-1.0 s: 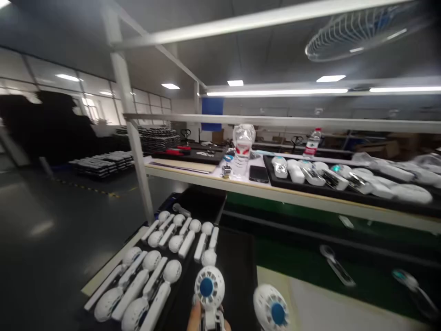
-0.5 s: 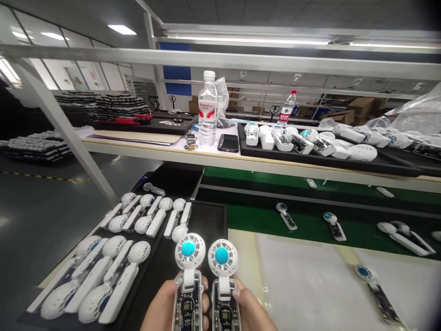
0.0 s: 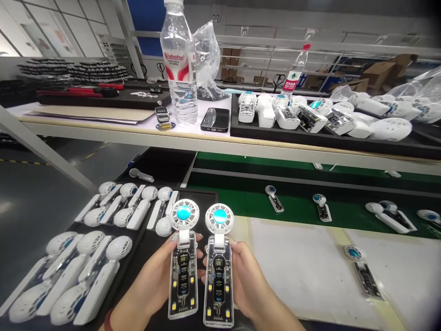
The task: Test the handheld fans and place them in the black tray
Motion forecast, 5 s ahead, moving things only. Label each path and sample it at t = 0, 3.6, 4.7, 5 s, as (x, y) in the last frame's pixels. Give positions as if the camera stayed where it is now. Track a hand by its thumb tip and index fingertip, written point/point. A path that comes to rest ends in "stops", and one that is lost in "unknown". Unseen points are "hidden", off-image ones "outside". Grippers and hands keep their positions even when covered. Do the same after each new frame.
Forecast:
white handheld fan with blue hub: (183, 262) hidden (214, 256) (214, 250)
white handheld fan with blue hub: (219, 267) (270, 204) (307, 234) (309, 232)
right hand: (227, 239)/(209, 237) (269, 203)/(254, 208) (261, 224)/(237, 226) (259, 218)/(240, 219)

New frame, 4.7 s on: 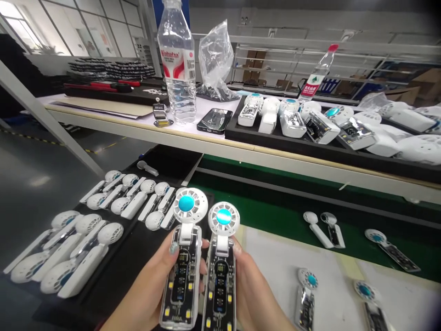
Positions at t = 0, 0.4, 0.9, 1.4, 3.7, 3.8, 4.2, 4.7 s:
white handheld fan with blue hub: (184, 262) (185, 255) (176, 248) (185, 225) (185, 213) stops
white handheld fan with blue hub: (220, 271) (222, 263) (239, 248) (209, 224) (199, 209) stops
white handheld fan with blue hub: (318, 230) (318, 230) (318, 230) (318, 230) (199, 254) (202, 254) (187, 264) (189, 271)
white handheld fan with blue hub: (333, 230) (333, 230) (333, 230) (333, 230) hidden (253, 236) (238, 262) (234, 263)
left hand: (185, 241)/(202, 242) (184, 239)/(196, 224) (166, 253)/(172, 242) (204, 196)/(201, 193) (196, 243)/(204, 233) (199, 243)/(206, 235) (193, 249)/(197, 246) (187, 239)/(199, 255)
right hand: (235, 238)/(211, 235) (234, 232)/(215, 229) (241, 234)/(242, 228) (207, 221)/(208, 214) unknown

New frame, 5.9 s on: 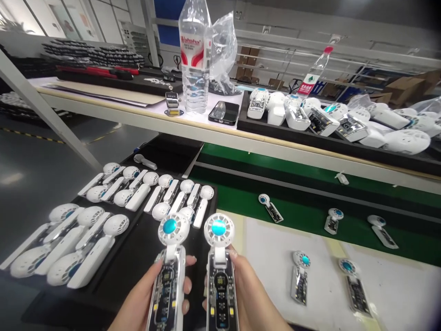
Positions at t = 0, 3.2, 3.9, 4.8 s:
white handheld fan with blue hub: (271, 209) (292, 208) (328, 223) (241, 252)
white handheld fan with blue hub: (333, 221) (284, 210) (295, 238) (251, 254)
left hand: (172, 259)/(192, 259) (271, 201)/(272, 211) (280, 209)/(286, 215) (221, 229)/(228, 225)

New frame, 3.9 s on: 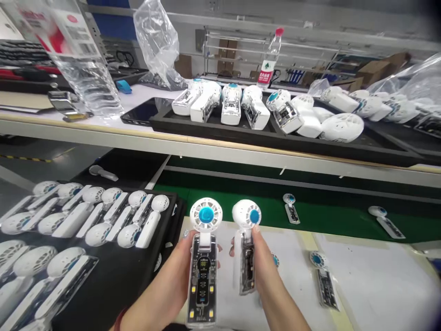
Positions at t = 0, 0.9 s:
white handheld fan with blue hub: (203, 264) outside
white handheld fan with blue hub: (247, 246) (177, 284)
left hand: (194, 230)/(212, 232) (69, 288)/(120, 264)
right hand: (253, 223)/(236, 237) (155, 276)/(169, 235)

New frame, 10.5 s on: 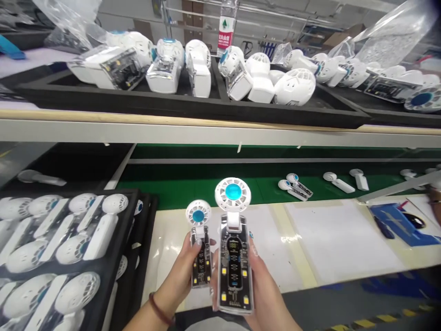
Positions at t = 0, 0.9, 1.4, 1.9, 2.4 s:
white handheld fan with blue hub: (200, 246) (176, 260) (173, 255) stops
white handheld fan with blue hub: (234, 248) (197, 253) (198, 249) stops
white handheld fan with blue hub: hidden (246, 254) (245, 252) outside hidden
left hand: (202, 241)/(203, 230) (178, 258)/(176, 256) (205, 243)/(199, 234) (279, 290)/(233, 241) unknown
right hand: (247, 241)/(223, 234) (206, 256)/(205, 249) (237, 257)/(238, 254) outside/(269, 291) unknown

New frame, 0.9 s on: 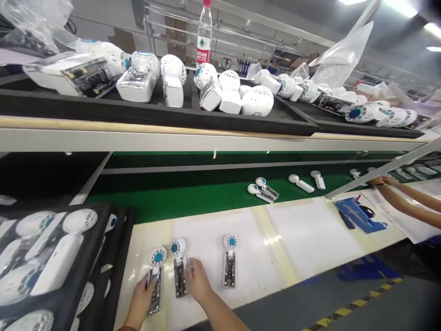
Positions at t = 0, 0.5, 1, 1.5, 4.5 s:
white handheld fan with blue hub: (229, 260) (228, 259) outside hidden (271, 229)
left hand: (157, 276)/(155, 274) (186, 255)/(181, 245) (247, 289)/(207, 247) unknown
right hand: (189, 268)/(187, 262) (221, 264)/(222, 262) outside/(245, 294) unknown

